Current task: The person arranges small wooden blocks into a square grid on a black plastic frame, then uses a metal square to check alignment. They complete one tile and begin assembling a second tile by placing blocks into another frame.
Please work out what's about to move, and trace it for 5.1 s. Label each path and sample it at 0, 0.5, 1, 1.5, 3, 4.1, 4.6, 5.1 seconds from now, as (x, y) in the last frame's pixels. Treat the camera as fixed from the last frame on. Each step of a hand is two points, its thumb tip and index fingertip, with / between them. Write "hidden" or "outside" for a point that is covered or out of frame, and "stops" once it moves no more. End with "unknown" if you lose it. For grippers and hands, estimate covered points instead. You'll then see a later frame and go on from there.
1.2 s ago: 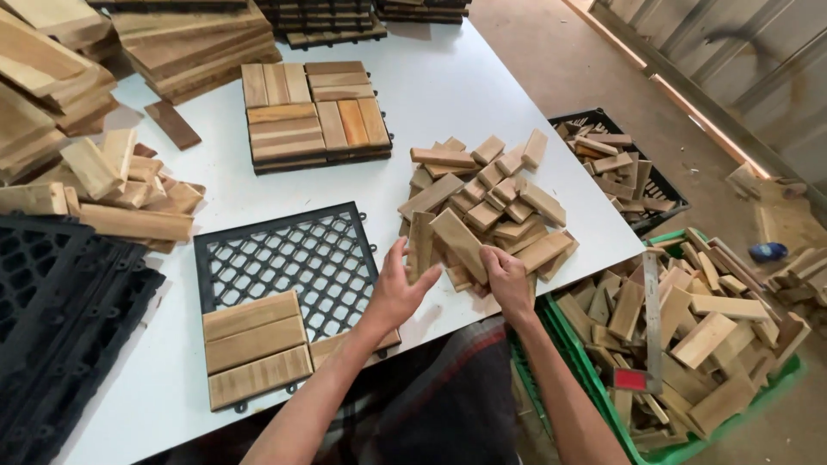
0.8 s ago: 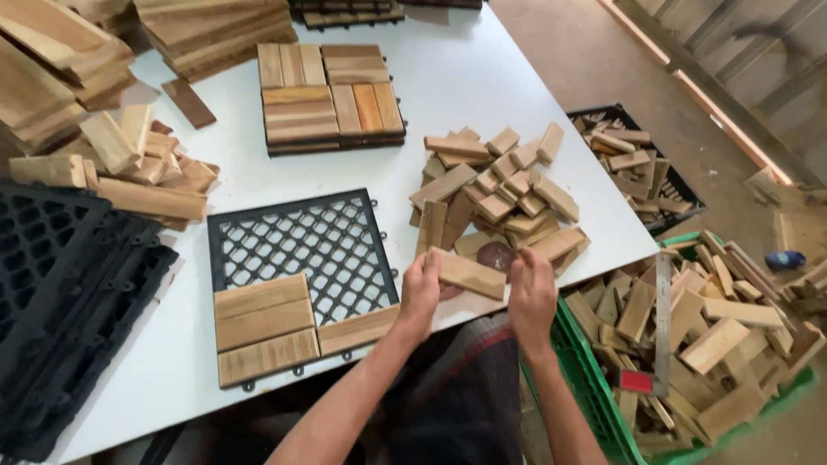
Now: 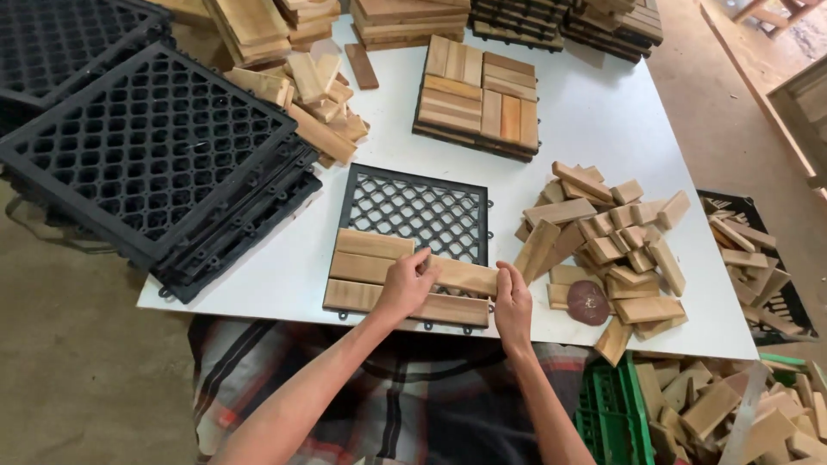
light wooden slat: (464, 276) (444, 288) (453, 289) stops
dark reddish-brown slat: (563, 245) (563, 245) (563, 245) (563, 245) (549, 257) hidden (564, 251) (550, 268)
grey-brown wooden slat: (560, 212) (560, 212) (560, 212) (560, 212) (560, 212) (560, 212) (532, 215) (529, 225)
left hand: (438, 268)/(429, 253) (413, 273)/(417, 272) (417, 282)/(418, 276) stops
right hand: (505, 271)/(501, 262) (477, 285)/(479, 279) (516, 300)/(510, 289) (505, 269)/(553, 249) (558, 258)/(578, 246) (547, 235)/(538, 255) (583, 269)/(578, 261) (548, 287)/(582, 274)

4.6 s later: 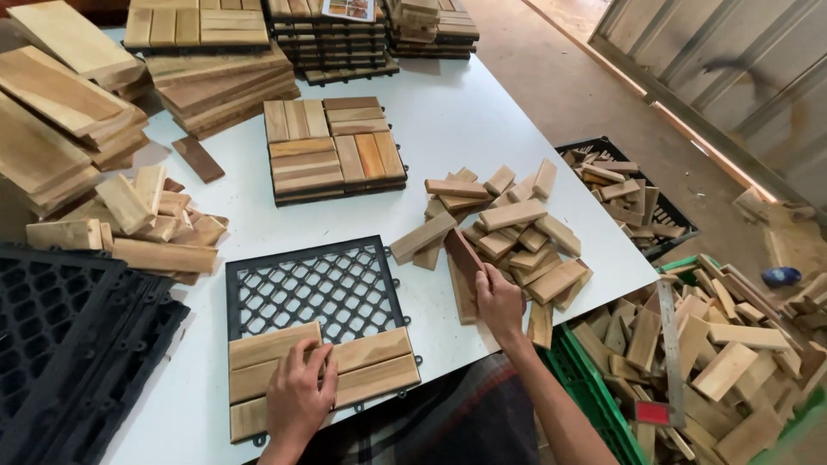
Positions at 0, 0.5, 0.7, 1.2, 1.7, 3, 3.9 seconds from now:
dark reddish-brown slat: (465, 258) (461, 278) (463, 285) (422, 353) (373, 317) (375, 329) (375, 329)
left hand: (333, 365)/(330, 347) (332, 366)/(327, 349) (331, 362)/(321, 339) (374, 340)/(386, 343) (338, 345)/(324, 326) (339, 360)/(332, 333) (454, 187)/(426, 175)
right hand: (482, 273)/(478, 266) (462, 302)/(487, 275) (466, 303)/(479, 288) (439, 369)/(443, 338) (386, 331)/(410, 296) (418, 306)/(418, 289) (457, 206)/(469, 180)

